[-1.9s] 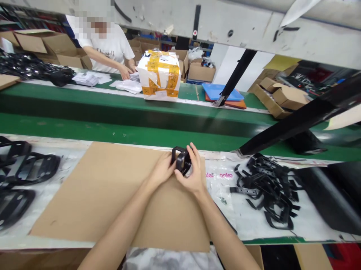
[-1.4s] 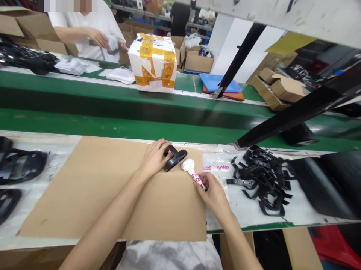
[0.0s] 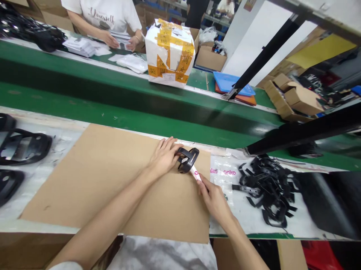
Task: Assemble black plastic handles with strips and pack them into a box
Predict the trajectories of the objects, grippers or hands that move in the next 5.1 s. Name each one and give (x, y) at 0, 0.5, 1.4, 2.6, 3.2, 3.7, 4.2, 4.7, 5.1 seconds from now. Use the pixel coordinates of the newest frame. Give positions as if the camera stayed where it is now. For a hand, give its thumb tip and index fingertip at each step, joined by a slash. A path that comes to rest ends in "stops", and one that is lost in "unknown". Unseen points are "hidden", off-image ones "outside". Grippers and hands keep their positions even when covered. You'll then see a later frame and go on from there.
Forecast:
black plastic handle with strip: (188, 160) (188, 160) (190, 160) hidden (185, 159) (188, 168) (181, 157) (183, 160) (188, 160)
hammer wrapped in white and pink plastic: (199, 177) (199, 177) (200, 178) (213, 190) (214, 193) (216, 196) (216, 199) (213, 192) (211, 188)
right hand: (201, 180)/(195, 173) (200, 181)/(195, 173) (201, 181)/(197, 174) (213, 190)/(204, 184) unknown

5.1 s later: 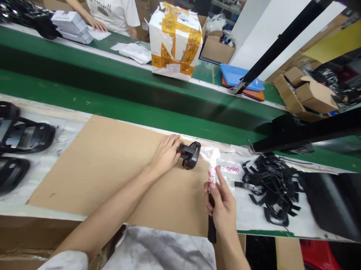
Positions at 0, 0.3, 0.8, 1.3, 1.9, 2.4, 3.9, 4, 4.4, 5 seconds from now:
black plastic handle with strip: (190, 154) (194, 157) (192, 158) (192, 156) (182, 152) (199, 154) (197, 162) (196, 161) (196, 161) (186, 155)
hammer wrapped in white and pink plastic: (213, 184) (206, 185) (199, 186) (211, 187) (220, 184) (218, 174) (217, 189) (215, 189) (206, 190) (207, 171)
left hand: (177, 151)/(184, 144) (179, 153)/(185, 145) (179, 153)/(184, 146) (179, 151)/(185, 148) (190, 144)/(189, 154) (183, 147)/(184, 160) (182, 158)/(189, 152) (182, 157)/(189, 152) (182, 157)/(188, 152) (180, 147)/(178, 155)
right hand: (212, 182)/(217, 167) (206, 185)/(212, 172) (199, 186)/(200, 173) (209, 183)/(211, 170) (203, 184)/(204, 176) (204, 170)/(204, 173) (210, 187)/(214, 174) unknown

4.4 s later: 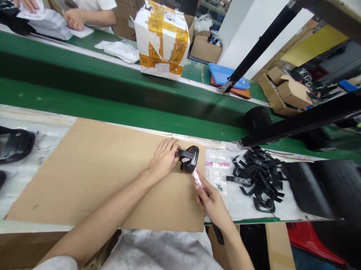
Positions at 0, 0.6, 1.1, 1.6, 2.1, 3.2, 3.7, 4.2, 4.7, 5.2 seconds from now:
black plastic handle with strip: (189, 159) (179, 153) (186, 149) (186, 139) (173, 130) (175, 154) (177, 153) (177, 153) (179, 152) (185, 154)
hammer wrapped in white and pink plastic: (199, 186) (200, 166) hidden hidden hidden (205, 175) stops
left hand: (176, 156)/(181, 150) (173, 146)/(171, 154) (174, 142)/(175, 151) (181, 146)/(178, 145) (177, 141)/(171, 132) (178, 151)/(179, 140) unknown
right hand: (196, 183)/(195, 171) (200, 168)/(199, 154) (180, 161)/(195, 134) (187, 145)/(193, 132) (184, 136)/(187, 128) (186, 140)/(182, 153) (186, 139)/(185, 156) (190, 137)/(184, 148) (191, 138)/(185, 145) (189, 138)/(178, 144)

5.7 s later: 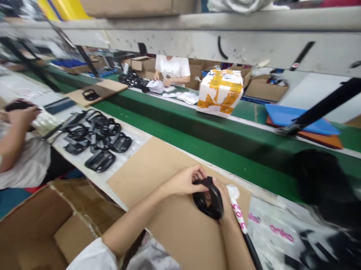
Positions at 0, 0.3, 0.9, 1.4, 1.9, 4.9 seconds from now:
black plastic handle with strip: (208, 197) (196, 202) (137, 137) (145, 143) stops
left hand: (209, 187)/(205, 179) (197, 188)/(194, 182) (139, 138)/(138, 132) (145, 149)/(144, 146) (131, 171)/(132, 167) (108, 264)/(107, 268)

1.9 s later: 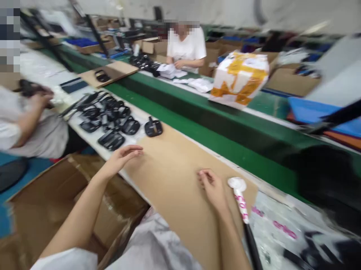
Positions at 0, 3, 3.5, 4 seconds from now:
left hand: (140, 152)/(140, 149) (115, 230)/(114, 233) unknown
right hand: (199, 172)/(197, 175) (133, 216)/(131, 203) (133, 214)/(133, 203) (129, 215)/(130, 204)

